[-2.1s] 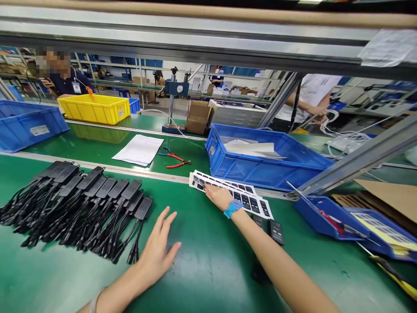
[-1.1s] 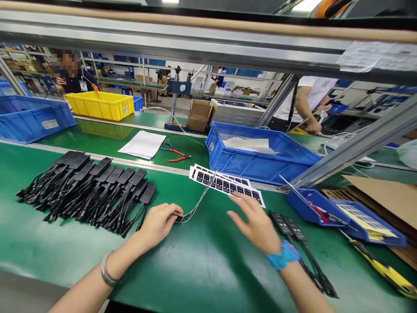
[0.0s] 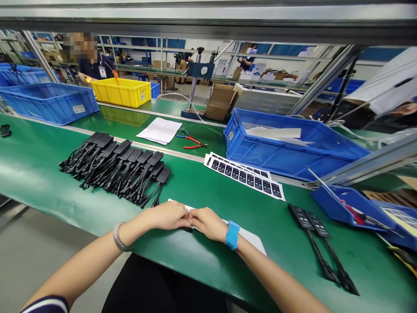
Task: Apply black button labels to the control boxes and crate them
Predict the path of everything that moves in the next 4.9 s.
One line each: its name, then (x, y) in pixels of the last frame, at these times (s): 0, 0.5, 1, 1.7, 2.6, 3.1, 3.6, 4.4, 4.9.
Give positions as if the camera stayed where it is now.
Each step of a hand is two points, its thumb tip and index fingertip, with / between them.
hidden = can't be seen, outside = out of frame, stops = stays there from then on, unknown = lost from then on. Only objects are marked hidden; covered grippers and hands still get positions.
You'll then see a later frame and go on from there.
white sheet of black button labels: (215, 228) (213, 225) (212, 222) (213, 223) (213, 221) (213, 221) (217, 220) (217, 213) (218, 204)
left hand: (189, 225)/(185, 223) (201, 229)/(193, 226) (199, 223)/(194, 222) (205, 226)/(199, 225) (214, 226)/(205, 222) (213, 226)/(205, 223) (201, 219)/(197, 218) (186, 211)/(185, 204) (179, 197)/(174, 184)
right hand: (191, 220)/(189, 228) (200, 225)/(200, 233) (210, 223)/(209, 232) (215, 226)/(214, 235) (230, 229)/(233, 236) (243, 232)/(245, 238) (246, 227)/(250, 233) (259, 218)/(260, 216) (273, 201)/(271, 203)

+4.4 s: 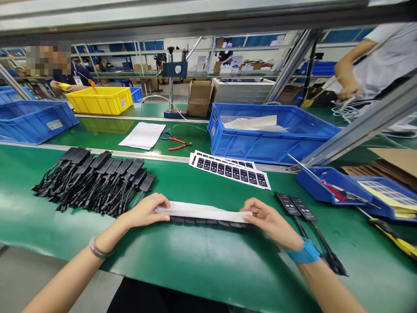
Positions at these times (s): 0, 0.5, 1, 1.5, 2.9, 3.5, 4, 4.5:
white sheet of black button labels: (203, 213) (204, 204) (190, 179) stops
black control box with cables: hidden hidden (123, 170) (177, 188) (185, 202) (180, 196) (182, 196) hidden
black button label: hidden (246, 204) (228, 185) (196, 191) (186, 202) (180, 196) (182, 196) hidden
left hand: (170, 217)/(170, 209) (162, 204)/(157, 190) (136, 171)/(131, 164) (185, 196)/(180, 190) (191, 212)/(189, 203) (182, 199)/(182, 196) (180, 197)/(185, 194) (182, 207)/(184, 194)
right hand: (242, 213)/(244, 210) (252, 193)/(252, 195) (237, 178)/(238, 179) (201, 183)/(202, 185) (188, 196)/(191, 197) (180, 207)/(182, 188) (180, 204)/(183, 185) (223, 176)/(220, 172)

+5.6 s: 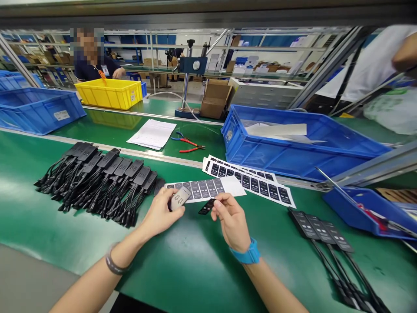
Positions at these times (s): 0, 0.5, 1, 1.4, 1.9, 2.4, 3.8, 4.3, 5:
black control box with cables: (180, 198) (198, 218) (199, 219) (199, 219) (195, 213) (194, 211) (284, 215) stops
black control box with cables: (159, 186) (159, 186) (159, 186) (159, 186) (159, 186) (159, 186) (173, 185) (194, 211) (202, 218)
black button label: (207, 207) (199, 218) (200, 218) (200, 219) (195, 212) (194, 211) (279, 213) stops
black button label: (219, 185) (219, 185) (219, 185) (219, 185) (219, 185) (219, 185) (211, 200) (210, 211) (203, 218)
left hand: (184, 206)/(182, 194) (204, 235)/(200, 213) (207, 232)/(202, 215) (208, 231)/(203, 214) (195, 216)/(195, 210) (197, 214)/(196, 207) (170, 196)/(167, 176) (199, 214)/(196, 210) (206, 233)/(204, 211)
right hand: (214, 200)/(215, 202) (202, 206)/(204, 209) (201, 208)/(203, 209) (200, 209)/(203, 211) (191, 224)/(195, 196) (195, 218)/(194, 194) (219, 196)/(220, 197) (217, 202)/(217, 206) (203, 207)/(206, 209)

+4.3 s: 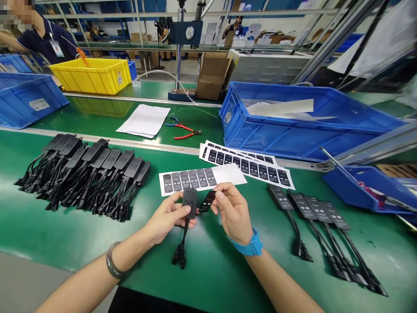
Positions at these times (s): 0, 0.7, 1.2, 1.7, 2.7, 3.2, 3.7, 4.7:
white sheet of black button labels: (202, 178) (202, 178) (202, 178) (202, 178) (196, 179) (196, 183) (196, 179) (193, 179)
black control box with cables: (189, 203) (198, 209) (198, 210) (191, 201) (277, 196) stops
black button label: (207, 201) (199, 209) (199, 210) (191, 201) (278, 196) stops
black button label: (210, 177) (210, 177) (210, 177) (210, 177) (210, 177) (210, 177) (229, 161) (199, 201)
left hand: (195, 206)/(192, 200) (203, 224)/(200, 200) (204, 223)/(202, 202) (192, 203)/(192, 196) (194, 220)/(194, 198) (180, 202)/(182, 186) (174, 197)/(174, 188) (194, 210)/(193, 198)
right hand: (215, 191)/(214, 194) (199, 197)/(203, 199) (200, 198)/(204, 200) (189, 213)/(190, 184) (217, 172)/(211, 167) (220, 167)/(218, 166) (233, 162)/(230, 165) (206, 189)/(209, 192)

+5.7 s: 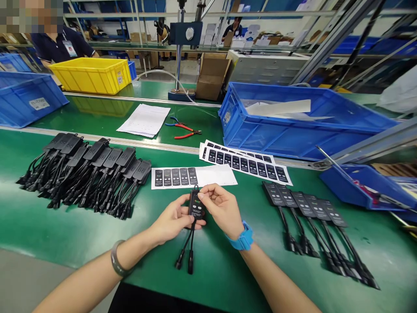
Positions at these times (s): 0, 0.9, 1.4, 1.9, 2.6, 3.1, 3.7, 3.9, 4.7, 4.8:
black control box with cables: (197, 206) (190, 200) (189, 195) (265, 193) stops
black control box with cables: (143, 170) (143, 170) (143, 170) (143, 170) (139, 168) (146, 168) (171, 184) (182, 192) (196, 205) (196, 205)
black button label: (197, 206) (189, 200) (188, 196) (220, 195) (267, 194) stops
black button label: (193, 176) (193, 176) (193, 176) (193, 176) (204, 171) (198, 186) (203, 193) (201, 198) (197, 205) (197, 206)
left hand: (201, 217)/(199, 201) (189, 202)/(191, 196) (190, 200)/(189, 193) (180, 206)/(185, 190) (148, 180)/(148, 172) (144, 178)/(144, 167) (180, 190)/(177, 183) (188, 198)/(186, 187) (199, 218)/(198, 197) (201, 218)/(199, 198)
right hand: (198, 193)/(201, 195) (184, 213)/(188, 182) (188, 205)/(188, 180) (226, 180)/(219, 172) (218, 168)/(217, 169) (207, 183)/(209, 184) (214, 184)/(213, 187) (210, 184)/(210, 190) (197, 192)/(198, 195) (197, 192)/(199, 195)

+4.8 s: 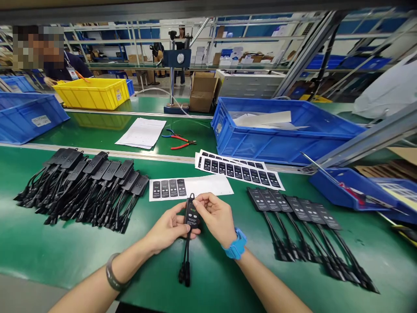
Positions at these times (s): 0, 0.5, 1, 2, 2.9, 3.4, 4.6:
white sheet of black button labels: (190, 187) (190, 187) (190, 187) (190, 187) (190, 187) (188, 188) (183, 182)
black control box with cables: (193, 214) (193, 214) (193, 214) (185, 209) (240, 198) hidden hidden
black button label: (194, 214) (194, 214) (194, 214) (185, 210) hidden hidden hidden
black button label: (182, 187) (182, 187) (182, 187) (182, 187) (182, 187) (182, 187) (196, 199)
left hand: (197, 227)/(195, 207) (198, 228)/(195, 208) (197, 228)/(195, 208) (189, 210)/(187, 203) (189, 220)/(191, 208) (179, 217)/(182, 200) (175, 201)/(171, 193)
right hand: (193, 200)/(195, 203) (195, 200)/(196, 204) (194, 201)/(198, 197) (186, 213)/(182, 191) (235, 208)/(236, 187) (192, 181)/(188, 176) (206, 189)/(208, 196)

